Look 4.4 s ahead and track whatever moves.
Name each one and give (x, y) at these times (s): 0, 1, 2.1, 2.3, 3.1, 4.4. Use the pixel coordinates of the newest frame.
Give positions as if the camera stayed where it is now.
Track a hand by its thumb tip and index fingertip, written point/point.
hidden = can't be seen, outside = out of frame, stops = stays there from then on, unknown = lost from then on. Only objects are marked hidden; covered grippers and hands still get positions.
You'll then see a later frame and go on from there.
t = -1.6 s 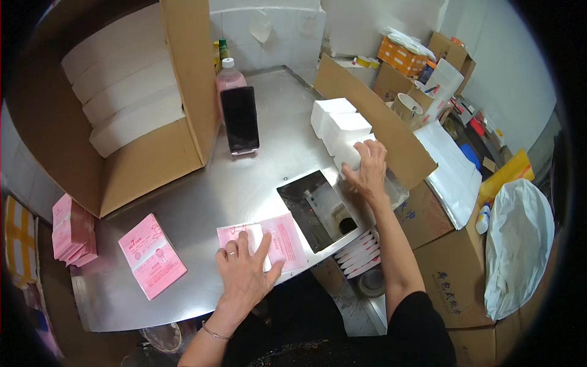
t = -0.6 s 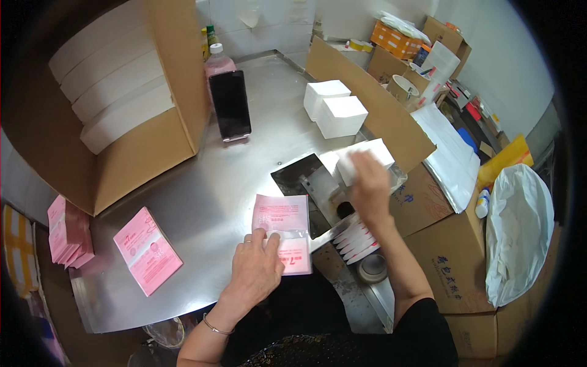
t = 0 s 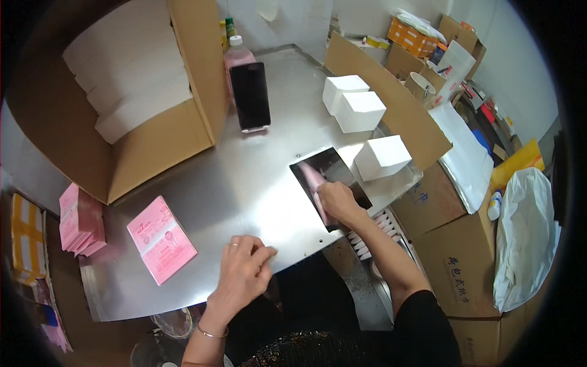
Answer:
pink plastic tissue wrapper: (161, 239) (265, 226) (277, 224) (294, 230) (337, 190) hidden
pink plastic tissue wrapper: hidden (160, 244) (160, 244) (160, 244) (159, 240) (263, 226)
folded white tissues: hidden (386, 147) (274, 228) (293, 250) hidden hidden
folded white tissues: hidden hidden (385, 147) (343, 167) hidden hidden
left hand: (261, 265)/(265, 247) (261, 241)/(264, 226) (291, 240)/(273, 223) (293, 254)/(284, 231) (171, 272)/(166, 263) (274, 246)/(262, 214)
right hand: (320, 193)/(322, 197) (382, 161)/(381, 147) (376, 163)/(378, 159) (349, 187)/(346, 168) (365, 162)/(368, 154) (291, 240)/(284, 228)

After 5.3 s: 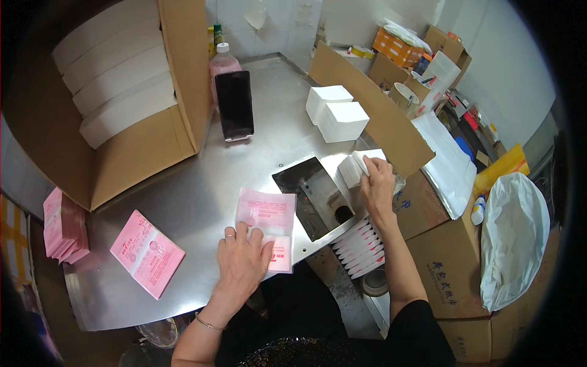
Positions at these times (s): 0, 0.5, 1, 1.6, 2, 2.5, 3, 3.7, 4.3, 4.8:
pink plastic tissue wrapper: (266, 230) (267, 208) (323, 199) hidden hidden hidden hidden hidden hidden hidden
pink plastic tissue wrapper: (148, 253) (148, 253) (144, 248) (240, 231) (269, 228) (259, 227) (276, 235) (305, 195) (329, 214) hidden
pink plastic tissue wrapper: hidden hidden hidden (148, 254) (148, 254) (148, 254) (148, 254) (148, 254) (273, 240) (252, 235)
folded white tissues: hidden hidden hidden (367, 158) (265, 253) (255, 231) (280, 254) hidden hidden hidden
folded white tissues: hidden hidden hidden hidden hidden (363, 160) (356, 170) hidden hidden hidden
left hand: (273, 250)/(257, 240) (261, 256)/(256, 221) (149, 273)/(143, 260) (243, 255)/(245, 241) (267, 264)/(255, 237) (266, 255)/(254, 231) (274, 257)/(268, 235) (213, 276)/(214, 274) (268, 268)/(272, 242) (258, 252)/(248, 224)
right hand: (365, 172)/(362, 164) (268, 212)/(266, 204) (351, 170)/(356, 167) (361, 170)/(360, 168) (286, 253)/(274, 236) (340, 182)/(344, 166) (346, 188)/(342, 176) (323, 201)/(322, 201) (339, 193)/(337, 177) (296, 223)/(294, 213)

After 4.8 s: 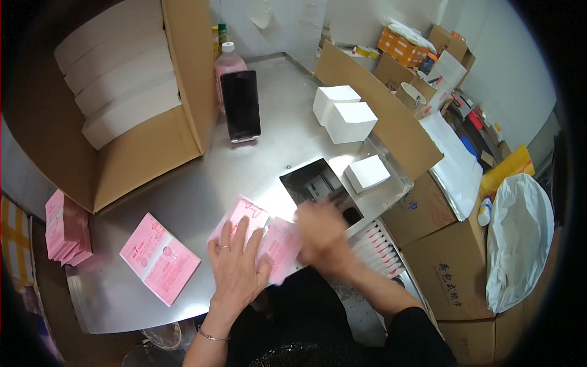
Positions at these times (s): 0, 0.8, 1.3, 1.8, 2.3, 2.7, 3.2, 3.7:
pink plastic tissue wrapper: (260, 239) (284, 238) (312, 198) (339, 207) hidden hidden hidden hidden
pink plastic tissue wrapper: (160, 258) (160, 258) (160, 258) (208, 241) (275, 244) (289, 203) (296, 205) (274, 232)
folded white tissues: hidden hidden hidden (368, 169) (278, 233) hidden hidden hidden
left hand: (265, 255)/(256, 227) (275, 264)/(272, 229) (225, 280)/(226, 277) (214, 267)/(215, 258) (277, 266)/(270, 242) (297, 226)/(273, 197) (284, 224)/(283, 217) (286, 252)/(262, 235)
right hand: (305, 226)/(303, 215) (285, 274)/(271, 259) (325, 203)/(323, 197) (359, 177)/(360, 179) (305, 238)/(292, 224) (245, 190)/(236, 182) (373, 165)/(373, 162) (373, 177)/(372, 166)

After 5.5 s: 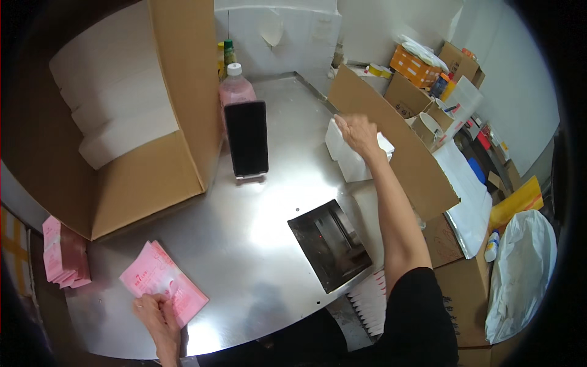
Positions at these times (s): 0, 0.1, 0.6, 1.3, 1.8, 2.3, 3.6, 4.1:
pink plastic tissue wrapper: (161, 284) (162, 284) (159, 283) (246, 283) (268, 270) (270, 273) (335, 244) hidden
pink plastic tissue wrapper: hidden hidden hidden (163, 291) (163, 291) (163, 291) (162, 283) (256, 282)
stack of white tissues: (363, 161) (365, 171) (383, 215) (388, 226) stops
stack of white tissues: (340, 139) (340, 151) (365, 185) stops
folded white tissues: hidden hidden hidden (392, 198) (334, 241) (265, 281) hidden hidden
left hand: (166, 303)/(163, 304) (167, 304)/(164, 305) (160, 298)/(158, 298) (256, 300)/(248, 296) (287, 306)/(270, 276) (278, 295)/(264, 276) (167, 306)/(161, 296) (258, 300)/(259, 293)
right hand: (342, 116)/(351, 123) (339, 130)/(348, 142) (402, 179)/(413, 167) (380, 211)/(383, 209) (276, 289)/(269, 274) (380, 217)/(385, 209) (377, 213)/(380, 210) (385, 212)/(383, 206)

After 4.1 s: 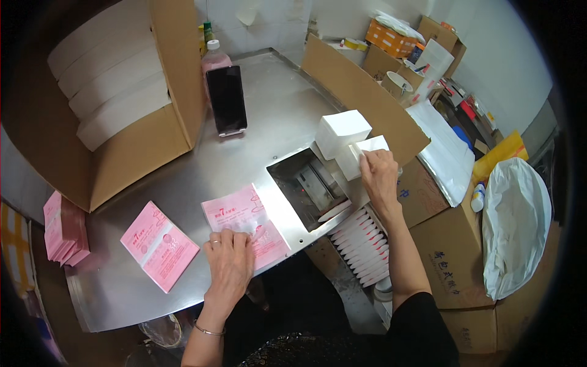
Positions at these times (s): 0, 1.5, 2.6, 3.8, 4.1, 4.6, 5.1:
pink plastic tissue wrapper: (245, 229) (270, 227) (329, 197) hidden hidden hidden hidden
pink plastic tissue wrapper: (159, 246) (159, 246) (219, 230) (254, 220) (277, 228) (276, 199) (323, 190)
folded white tissues: hidden hidden (368, 150) (249, 223) (280, 250) hidden hidden
left hand: (248, 247)/(248, 239) (264, 252)/(258, 220) (227, 257)/(227, 248) (265, 238)/(251, 217) (272, 245)/(263, 227) (257, 256)/(255, 223) (162, 273)/(156, 259)
right hand: (365, 160)/(363, 155) (286, 258)/(275, 245) (360, 162)/(361, 159) (355, 166)/(357, 162) (358, 170)/(357, 156) (276, 201)/(275, 196) (352, 165)/(356, 158)

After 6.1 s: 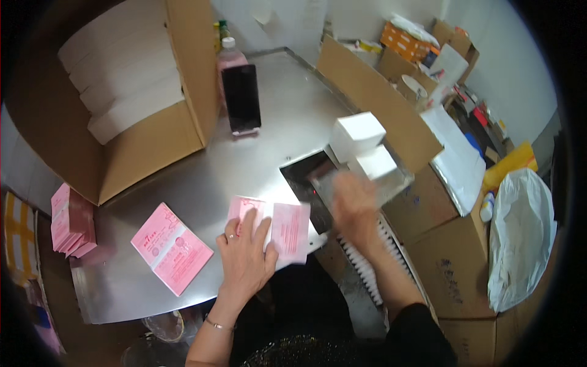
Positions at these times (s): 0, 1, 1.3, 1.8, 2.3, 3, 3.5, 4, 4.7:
pink plastic tissue wrapper: (268, 230) (299, 202) (329, 200) (329, 200) hidden hidden hidden hidden hidden
pink plastic tissue wrapper: (172, 249) (172, 249) (170, 246) (279, 232) (275, 219) (290, 232) (300, 201) (335, 198) hidden
pink plastic tissue wrapper: hidden hidden hidden (174, 250) (174, 250) (174, 250) (174, 250) (173, 250) (273, 216)
left hand: (277, 253)/(268, 225) (269, 262)/(268, 230) (198, 273)/(197, 264) (273, 257)/(277, 242) (277, 243)/(268, 214) (285, 253)/(276, 231) (270, 265)/(272, 233) (173, 272)/(169, 259) (291, 250)/(274, 214)
right hand: (334, 200)/(336, 185) (298, 200)/(294, 192) (342, 187)/(341, 181) (368, 177)/(368, 163) (278, 237)/(273, 226) (361, 184)/(359, 169) (298, 201)/(296, 198) (361, 177)/(364, 173) (280, 232)/(273, 220)

